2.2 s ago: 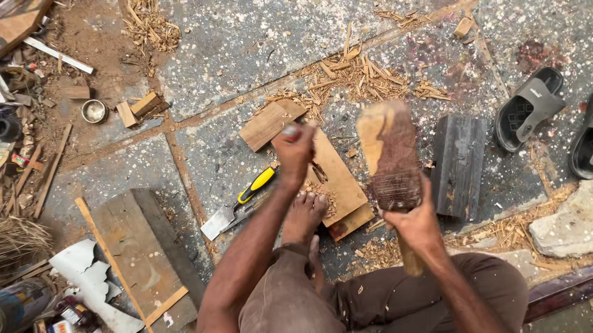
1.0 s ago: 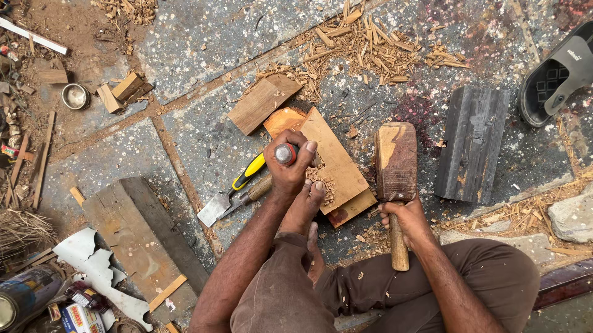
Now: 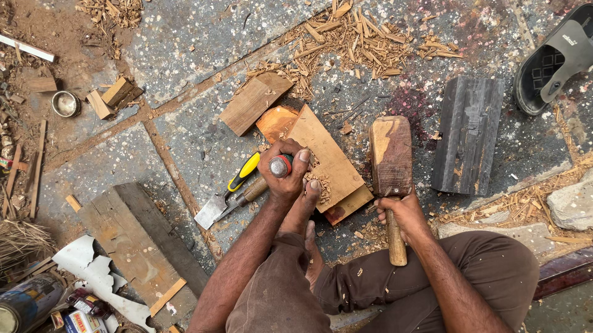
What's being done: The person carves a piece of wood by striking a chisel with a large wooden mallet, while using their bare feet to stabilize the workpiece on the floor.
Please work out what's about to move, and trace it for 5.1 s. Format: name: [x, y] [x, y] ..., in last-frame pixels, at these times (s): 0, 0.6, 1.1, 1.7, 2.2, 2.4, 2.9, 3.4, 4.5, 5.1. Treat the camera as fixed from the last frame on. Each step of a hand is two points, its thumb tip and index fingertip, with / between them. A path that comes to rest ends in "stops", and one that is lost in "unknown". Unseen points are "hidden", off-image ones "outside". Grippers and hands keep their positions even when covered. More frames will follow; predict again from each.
large wooden mallet: [392, 170] [392, 171] [405, 143] [311, 168] [314, 160] [327, 103] [315, 151] [396, 170] [391, 171] [387, 167]
chisel with green and red handle: [283, 166] [281, 162] [288, 170] hidden hidden hidden hidden [276, 117] [286, 153] [291, 167]
left hand: [304, 150]/[301, 156] [301, 146]/[298, 153] [309, 155]/[303, 159] [330, 149]/[324, 150] [330, 143]/[326, 148] [332, 139]/[330, 145] [334, 141]/[332, 148] [291, 103]/[289, 116] [306, 137]/[302, 147] [310, 151]/[307, 156]
right hand: [378, 202]/[383, 192] [378, 203]/[382, 194] [390, 194]/[423, 149] [369, 184]/[347, 126] [372, 195]/[363, 126] [373, 208]/[388, 121] [372, 190]/[357, 127] [390, 205]/[419, 169] [378, 201]/[382, 191] [379, 203]/[404, 174]

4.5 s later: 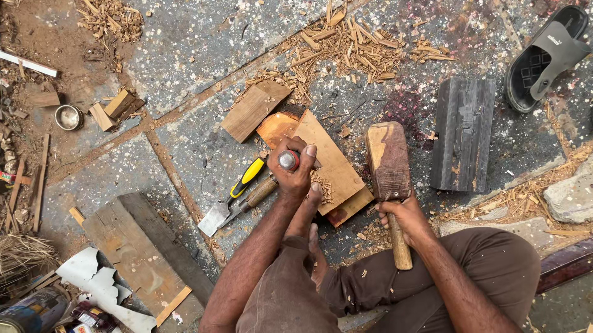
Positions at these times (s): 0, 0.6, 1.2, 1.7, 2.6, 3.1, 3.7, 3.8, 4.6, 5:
large wooden mallet: [391, 176] [387, 172] [328, 163] [338, 153] [324, 174] [381, 166] [389, 177] stops
chisel with green and red handle: [290, 162] [296, 175] hidden hidden hidden [300, 180] [270, 183] [265, 198] [251, 229] [251, 229]
chisel with wooden handle: [250, 201] [250, 201] [250, 201] [250, 201] [250, 201] [250, 201] [250, 201] [250, 201] [250, 205] [199, 172]
left hand: [309, 146]/[305, 155] [313, 158]/[310, 164] [323, 155]/[315, 160] [335, 154]/[326, 159] [336, 149]/[326, 158] [327, 159]/[320, 167] [293, 179]/[275, 176] [286, 199]/[268, 195] [268, 208]/[255, 192] [226, 147]/[226, 147]
right hand: [380, 206]/[383, 196] [381, 208]/[404, 178] [383, 188]/[369, 122] [386, 200]/[390, 115] [372, 192]/[363, 144] [386, 202]/[415, 147] [378, 208]/[379, 206] stops

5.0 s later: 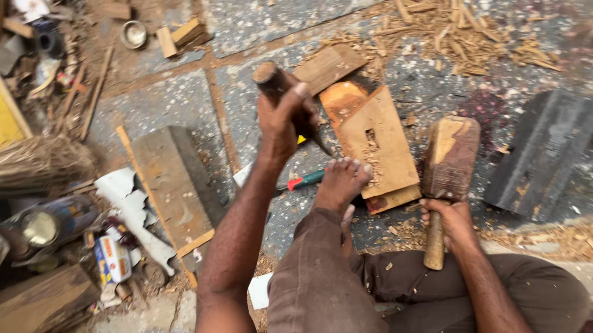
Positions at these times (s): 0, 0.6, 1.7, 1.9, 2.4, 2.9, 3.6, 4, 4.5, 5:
large wooden mallet: [448, 173] [452, 174] [481, 122] [421, 168] [433, 182] [452, 185] [451, 178] [536, 153] [394, 166] [452, 178]
chisel with wooden handle: [292, 105] [471, 113] [420, 181] [423, 177] [430, 166] [435, 158] [468, 124] [443, 147] [412, 147] [394, 146]
left hand: [302, 91]/[299, 92] [406, 122]/[397, 125] [411, 151]/[402, 146] [408, 145]/[402, 140] [413, 145]/[413, 135] [397, 181]/[404, 180] [412, 124]/[401, 127] [406, 132]/[396, 135] [396, 134]/[390, 131] [396, 101]/[386, 99]
right hand: [425, 202]/[425, 198] [429, 204]/[428, 200] [467, 202]/[543, 145] [462, 217]/[501, 142] [445, 231]/[488, 168] [431, 210]/[431, 207] [431, 207]/[442, 193] [468, 204]/[482, 190] [449, 189]/[465, 115] [440, 230]/[495, 176]

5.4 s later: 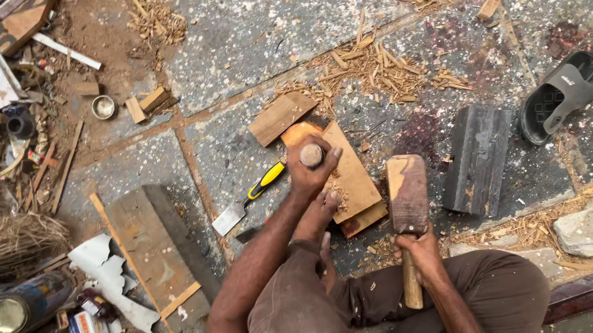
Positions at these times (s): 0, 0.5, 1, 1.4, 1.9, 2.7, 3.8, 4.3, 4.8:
large wooden mallet: [409, 208] [507, 136] [430, 177] [430, 170] [443, 106] [417, 183] [402, 196] stops
chisel with wooden handle: [311, 156] [360, 170] [303, 155] [330, 151] [367, 139] [310, 178] [317, 132] [322, 127] [298, 141]
left hand: [338, 148]/[328, 153] [376, 172]/[367, 167] [326, 140]/[319, 145] [357, 151]/[344, 157] [385, 150]/[378, 142] [333, 160]/[325, 163] [335, 113]/[327, 128] [331, 128]/[316, 117] [303, 127]/[301, 129]
right hand: [395, 238]/[408, 220] [435, 208]/[444, 196] [425, 230]/[464, 177] [423, 230]/[455, 178] [425, 181]/[455, 138] [405, 222]/[434, 189] [392, 228]/[390, 227] [389, 221]/[388, 220] [387, 220]/[388, 218]

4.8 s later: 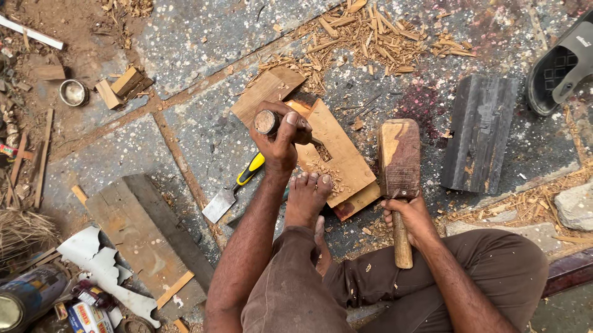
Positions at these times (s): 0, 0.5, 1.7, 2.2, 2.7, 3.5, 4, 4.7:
large wooden mallet: [400, 173] [400, 172] [427, 97] [278, 119] [315, 122] [473, 149] [476, 138] [466, 130]
chisel with wooden handle: [284, 130] [280, 135] [281, 155] [296, 150] [302, 142] [295, 131] [298, 137] [304, 145]
left hand: [289, 114]/[287, 115] [280, 118]/[280, 119] [298, 141]/[296, 143] [319, 131]/[315, 132] [322, 127]/[318, 127] [322, 125]/[316, 128] [324, 131]/[318, 135] [332, 140]/[324, 142]
right hand: [385, 203]/[386, 201] [388, 203]/[387, 201] [400, 176]/[419, 147] [336, 185]/[345, 84] [366, 193]/[390, 96] [433, 214]/[448, 195] [431, 209]/[442, 194] [424, 212]/[432, 193]

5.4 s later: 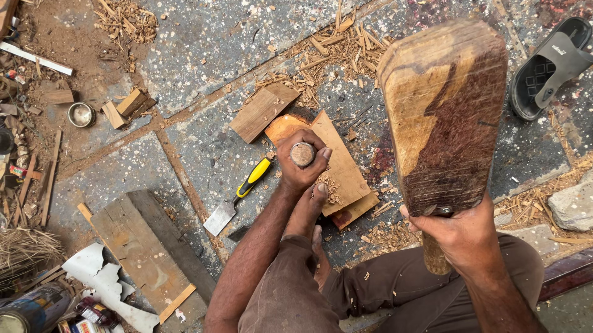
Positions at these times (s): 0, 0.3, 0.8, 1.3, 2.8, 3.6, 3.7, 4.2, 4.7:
large wooden mallet: [444, 134] [355, 118] [364, 97] [367, 103] [413, 184] [427, 286] [429, 275] [433, 239] [436, 207]
chisel with wooden handle: [303, 155] [304, 155] [302, 145] [305, 151] [304, 137] [211, 175] [226, 175] [307, 121] [304, 140]
left hand: [327, 149]/[321, 151] [326, 146]/[317, 142] [322, 141]/[313, 145] [322, 151]/[308, 154] [322, 120]/[319, 120] [236, 171]/[226, 156] [254, 171]/[239, 155] [327, 110]/[319, 107] [322, 135]/[321, 136]
right hand: [407, 214]/[415, 197] [392, 188]/[417, 119] [400, 190]/[441, 94] [398, 194]/[441, 99] [397, 228]/[427, 189] [408, 327]/[414, 309] [411, 318]/[418, 305] [417, 283]/[424, 271] [418, 262]/[433, 233]

